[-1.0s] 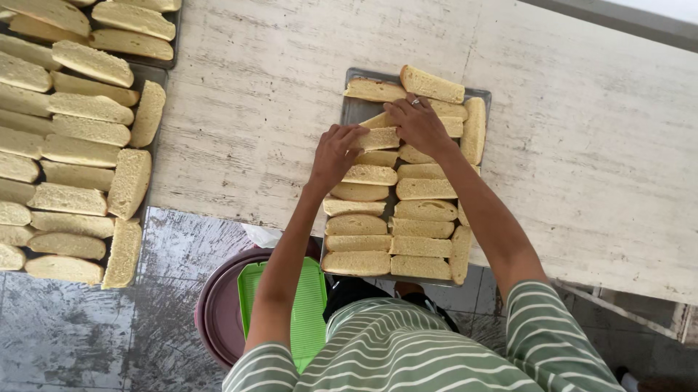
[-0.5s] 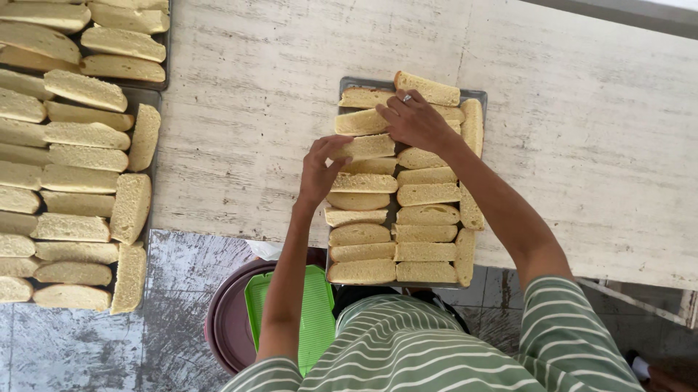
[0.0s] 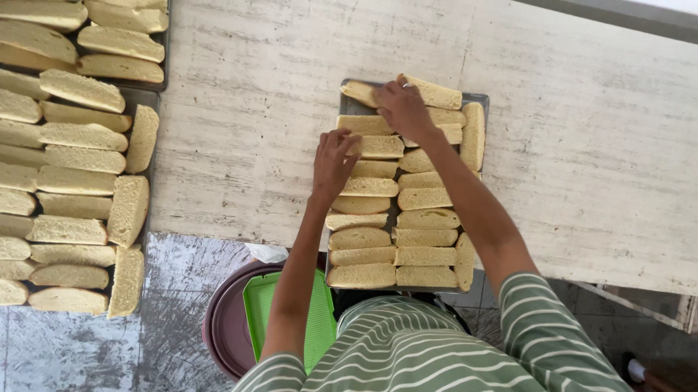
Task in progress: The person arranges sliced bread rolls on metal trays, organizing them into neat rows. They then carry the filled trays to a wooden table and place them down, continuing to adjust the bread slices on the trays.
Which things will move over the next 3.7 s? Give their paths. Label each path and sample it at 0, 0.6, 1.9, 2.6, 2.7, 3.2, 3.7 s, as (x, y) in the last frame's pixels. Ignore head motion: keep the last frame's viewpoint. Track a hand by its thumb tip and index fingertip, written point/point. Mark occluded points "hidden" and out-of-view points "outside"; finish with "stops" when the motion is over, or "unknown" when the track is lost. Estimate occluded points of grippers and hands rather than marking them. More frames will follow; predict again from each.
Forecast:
bread slice with browned end: (431, 93) (438, 99) (370, 75) stops
bread slice with brown crust edge: (369, 95) (384, 109) (371, 96) stops
pale oblong bread slice: (372, 147) (393, 136) stops
long rounded bread slice: (472, 136) (472, 136) (480, 115) (450, 84) (436, 106) stops
long flat bread slice: (478, 197) (478, 197) (478, 197) (478, 197) (478, 197) (463, 150) (440, 142)
left hand: (359, 155)/(358, 137) (395, 141)/(391, 114) (394, 136)/(393, 116) (416, 144)/(416, 116) (417, 142)/(416, 114) (391, 220)/(414, 200) (398, 224)/(405, 198)
right hand: (379, 110)/(372, 95) (440, 114)/(439, 88) (472, 133)/(489, 117) (449, 96)/(449, 74) (467, 128)/(472, 113) (454, 142)/(464, 136) (442, 258)/(455, 251)

